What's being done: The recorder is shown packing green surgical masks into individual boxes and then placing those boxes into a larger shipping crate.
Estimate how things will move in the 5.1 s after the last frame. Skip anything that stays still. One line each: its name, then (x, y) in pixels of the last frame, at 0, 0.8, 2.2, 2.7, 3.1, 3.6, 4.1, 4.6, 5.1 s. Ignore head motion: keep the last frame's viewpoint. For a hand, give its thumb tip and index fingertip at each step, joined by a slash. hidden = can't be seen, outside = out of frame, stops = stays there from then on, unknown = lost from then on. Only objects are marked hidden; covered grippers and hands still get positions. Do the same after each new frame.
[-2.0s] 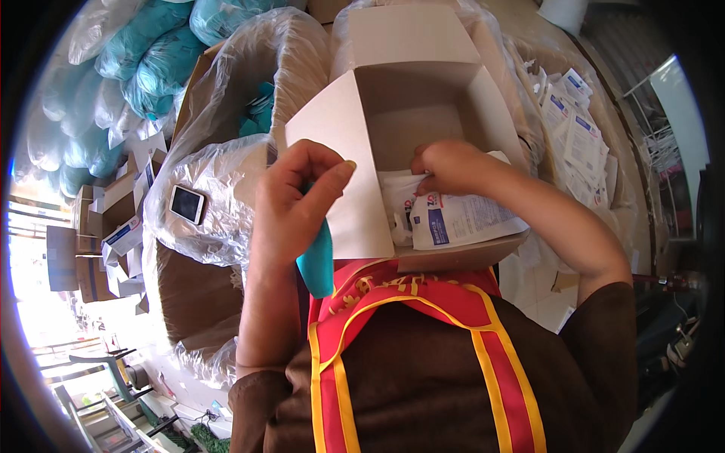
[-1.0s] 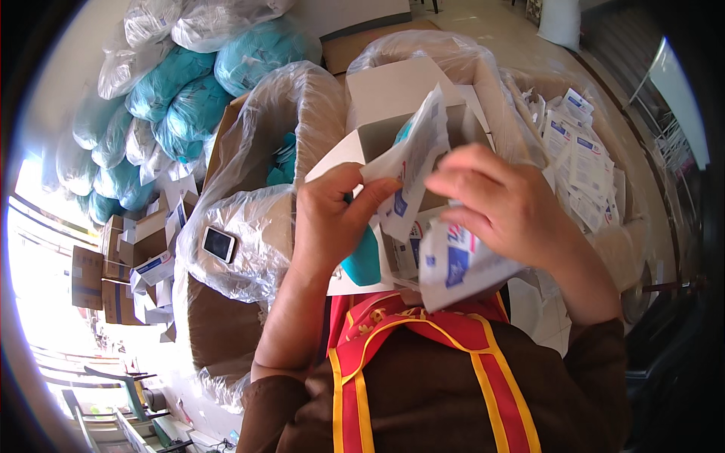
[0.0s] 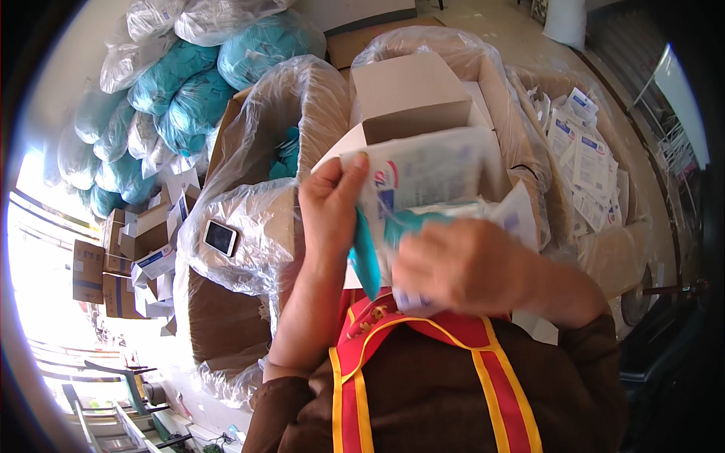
stack of teal face masks: (365, 255) (368, 273) (372, 304) (386, 230) (380, 172) (430, 158) (371, 144) (381, 181) (339, 244)
white printed mask packet: (504, 232) (462, 251) (453, 299) (529, 259) (608, 195) hidden hidden hidden hidden
white printed mask packet: (425, 176) (400, 229) (367, 193) (450, 227) (610, 122) hidden hidden hidden hidden
left hand: (361, 157)/(368, 170) (403, 198)/(401, 191) (397, 265)/(409, 237) (388, 231)/(391, 209) (350, 167)/(335, 156) (407, 163)/(388, 153) (319, 143)/(324, 149) (294, 153)/(345, 163) (273, 169)/(303, 204)
right hand: (420, 282)/(421, 276) (425, 199)/(427, 185) (427, 265)/(430, 257) (516, 216)/(518, 207) (616, 153)/(614, 151) (575, 131)/(570, 124) (490, 186)/(491, 170) (437, 158)/(443, 145) (375, 267)/(362, 245)

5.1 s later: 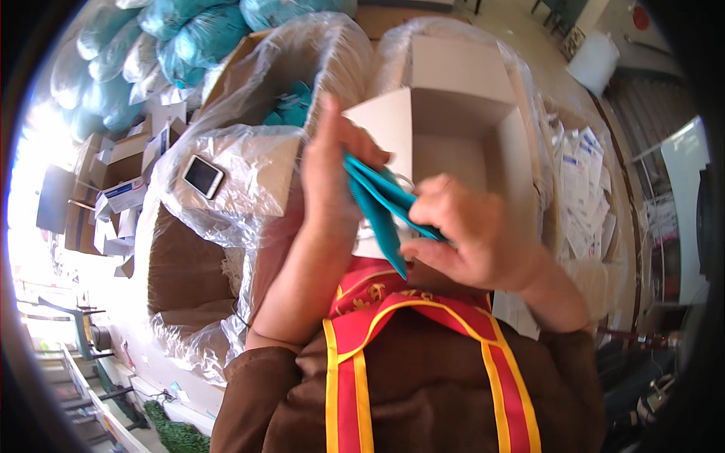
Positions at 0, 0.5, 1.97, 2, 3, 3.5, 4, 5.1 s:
stack of teal face masks: (383, 204) (270, 219) (418, 255) (413, 251) (407, 220) (325, 201) (425, 275) (447, 172)
white printed mask packet: (450, 227) (449, 230) (514, 223) (512, 212) (507, 182) (513, 195) (517, 229) (540, 189)
left hand: (322, 101)/(341, 151) (199, 121)/(212, 168) (447, 157)/(442, 170) (440, 154)/(437, 169) (423, 120)/(420, 141) (350, 128)/(347, 105) (454, 219)/(493, 188) (420, 171)/(409, 158)
right hand: (418, 239)/(420, 211) (444, 211)/(438, 197) (477, 208)/(484, 206) (476, 220)/(482, 218) (466, 227)/(477, 227) (522, 181)/(531, 176) (520, 204)/(531, 199) (591, 212)/(592, 210)

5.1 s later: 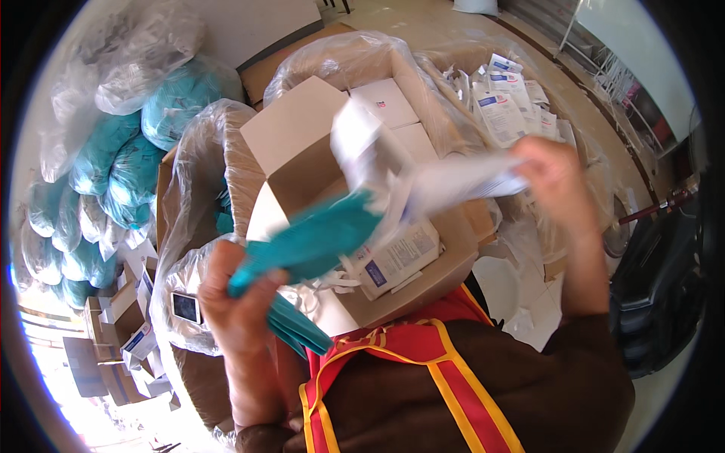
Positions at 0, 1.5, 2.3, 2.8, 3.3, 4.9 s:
stack of teal face masks: (304, 251) (269, 276) (239, 215) (255, 219) (246, 190) (239, 308)
left hand: (277, 269)/(263, 264) (181, 219)/(201, 198) (148, 192)/(173, 182) (243, 281)/(252, 178) (277, 226)/(250, 179) (223, 340)/(255, 296)
right hand: (512, 164)/(513, 161) (339, 168)/(355, 164) (285, 249)/(235, 174) (299, 243)/(249, 172) (312, 272)/(263, 179) (361, 272)/(363, 268)

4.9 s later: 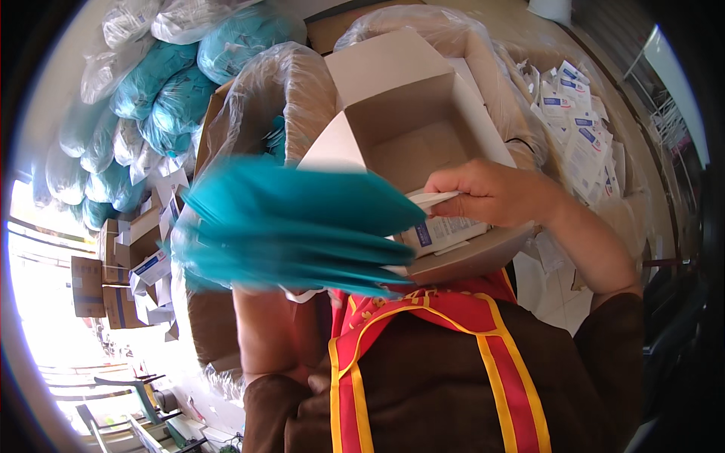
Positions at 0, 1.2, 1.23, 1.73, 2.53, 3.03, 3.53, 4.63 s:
stack of teal face masks: (294, 226) (328, 278) (326, 277) (377, 266) (308, 237) (376, 285) (386, 298) (389, 289)
left hand: (271, 256)/(322, 213) (307, 273)/(296, 246) (307, 272)/(296, 245) (340, 262)/(344, 233) (289, 247)/(292, 209) (344, 289)/(382, 269) (357, 295)/(401, 279) (356, 287)/(397, 269)
right hand: (429, 215)/(427, 215) (515, 301)/(535, 284) (518, 302)/(536, 286) (458, 238)/(470, 228) (533, 199)/(529, 210) (401, 236)/(391, 217) (400, 262)/(382, 235) (402, 229)/(410, 232)

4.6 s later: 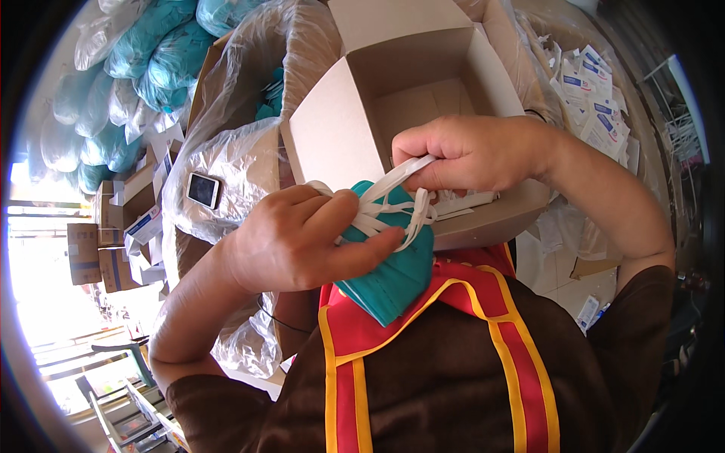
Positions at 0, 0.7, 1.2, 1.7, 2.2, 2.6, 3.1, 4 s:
stack of teal face masks: (385, 258) (382, 252) (385, 248) (381, 243) (393, 253) (389, 244) (339, 203) (357, 205)
left hand: (348, 252)/(396, 236) (341, 246)/(390, 220) (344, 243)/(390, 214) (336, 239)/(382, 206) (348, 246)/(401, 215) (346, 235)/(393, 207) (301, 201)/(303, 159) (323, 203)/(328, 165)
right hand: (406, 190)/(414, 194) (409, 219)/(408, 220) (420, 166)/(429, 204) (418, 162)/(428, 200) (402, 140)/(405, 201) (410, 184)/(414, 211) (490, 181)/(501, 192) (410, 194)/(406, 174)

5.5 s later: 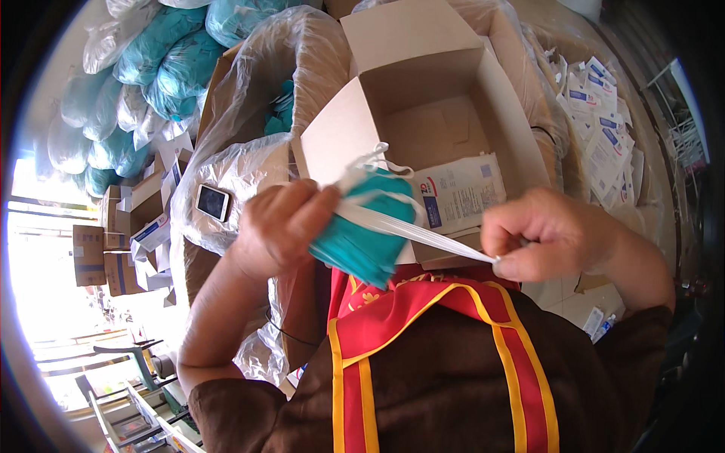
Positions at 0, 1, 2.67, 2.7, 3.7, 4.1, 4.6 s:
stack of teal face masks: (362, 230) (166, 95) (301, 234) (298, 230) (302, 52) (213, 46) (391, 279)
left hand: (332, 221)/(332, 188) (155, 150)/(187, 98) (284, 227)/(271, 201) (280, 222)/(266, 200) (202, 61)/(264, 25) (197, 48)/(239, 41) (344, 253)/(358, 220)
right hand: (501, 273)/(514, 270) (493, 134)/(480, 176) (524, 280)/(529, 302) (531, 283)/(535, 306) (381, 140)/(364, 195) (401, 260)/(409, 280) (466, 220)/(474, 254)

